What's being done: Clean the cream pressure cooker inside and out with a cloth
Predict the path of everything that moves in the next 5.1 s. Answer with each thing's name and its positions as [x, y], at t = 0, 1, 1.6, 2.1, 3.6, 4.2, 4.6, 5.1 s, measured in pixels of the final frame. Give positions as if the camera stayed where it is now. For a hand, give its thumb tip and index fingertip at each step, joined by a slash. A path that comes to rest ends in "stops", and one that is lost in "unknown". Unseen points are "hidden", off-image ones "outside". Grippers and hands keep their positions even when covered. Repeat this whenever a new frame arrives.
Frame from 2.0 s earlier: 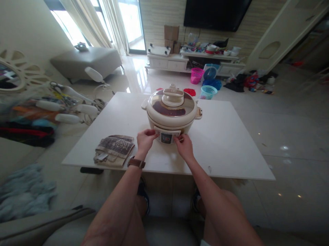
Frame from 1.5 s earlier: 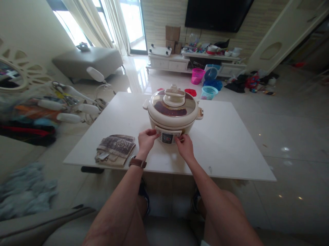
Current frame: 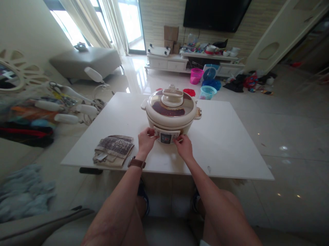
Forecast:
cream pressure cooker: [171, 116] [171, 116] [171, 116] [171, 116] [168, 117] [167, 111] stops
left hand: [159, 136]/[155, 134] [159, 137]/[155, 134] [157, 137]/[154, 134] [158, 137]/[155, 134] [163, 140]/[157, 133] [168, 141]/[159, 126] [167, 135]/[158, 122] [169, 135]/[161, 123]
right hand: [175, 139]/[177, 142] [175, 141]/[176, 143] [174, 141]/[176, 143] [174, 141]/[177, 143] [165, 97]/[168, 93] [163, 89]/[167, 87] stops

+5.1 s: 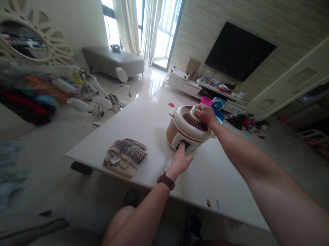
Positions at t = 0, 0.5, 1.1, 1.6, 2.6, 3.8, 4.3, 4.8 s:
cream pressure cooker: [188, 130] [189, 130] [194, 145] stops
beige and brown patterned cloth: [126, 156] [126, 156] [120, 155] [138, 155] [254, 182] [219, 153] [218, 158] [210, 161]
left hand: [192, 157]/[182, 142] [184, 149]/[185, 145] [145, 146]/[135, 140] [136, 153]/[130, 152] [195, 159]/[193, 156] [182, 146]/[176, 141] [183, 147]/[177, 141] [198, 163]/[175, 139]
right hand: [195, 112]/[196, 111] [194, 113]/[196, 112] [206, 134]/[207, 126] [233, 213]/[231, 211] [246, 182]/[251, 179] [215, 161]/[223, 151] [217, 160]/[211, 159] unknown

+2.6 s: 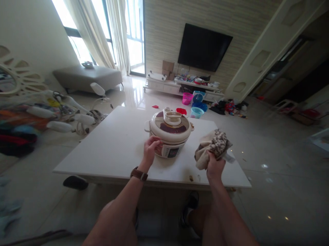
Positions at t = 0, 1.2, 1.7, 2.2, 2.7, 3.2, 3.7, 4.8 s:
beige and brown patterned cloth: [212, 148] [187, 134] [192, 139] [188, 144] [185, 148] [185, 148] [186, 147] [190, 140]
left hand: [161, 142]/[161, 141] [155, 137]/[150, 134] [157, 137]/[152, 134] [172, 147]/[150, 133] [170, 146]/[150, 129] [169, 145]/[151, 130] [168, 145]/[152, 130] [166, 145]/[153, 131]
right hand: [205, 149]/[210, 147] [182, 141]/[189, 132] [187, 141]/[185, 142] unknown

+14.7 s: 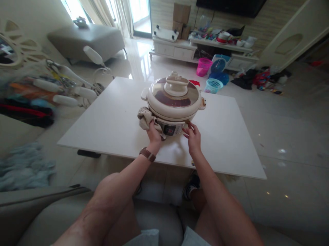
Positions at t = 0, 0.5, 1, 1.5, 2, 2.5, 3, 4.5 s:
beige and brown patterned cloth: [147, 119] [157, 111] [148, 104] [144, 109] [150, 90] [157, 89] hidden [164, 133]
left hand: [152, 120]/[152, 117] [168, 125]/[159, 112] [155, 112]/[152, 106] [150, 113]/[147, 107] [156, 95]/[154, 84] [162, 92]/[164, 87] unknown
right hand: [187, 128]/[187, 123] [187, 128]/[187, 123] [186, 129]/[187, 123] [186, 129]/[187, 124] [188, 131]/[186, 124] [194, 134]/[191, 127] [200, 133]/[196, 125] [200, 139]/[196, 131]

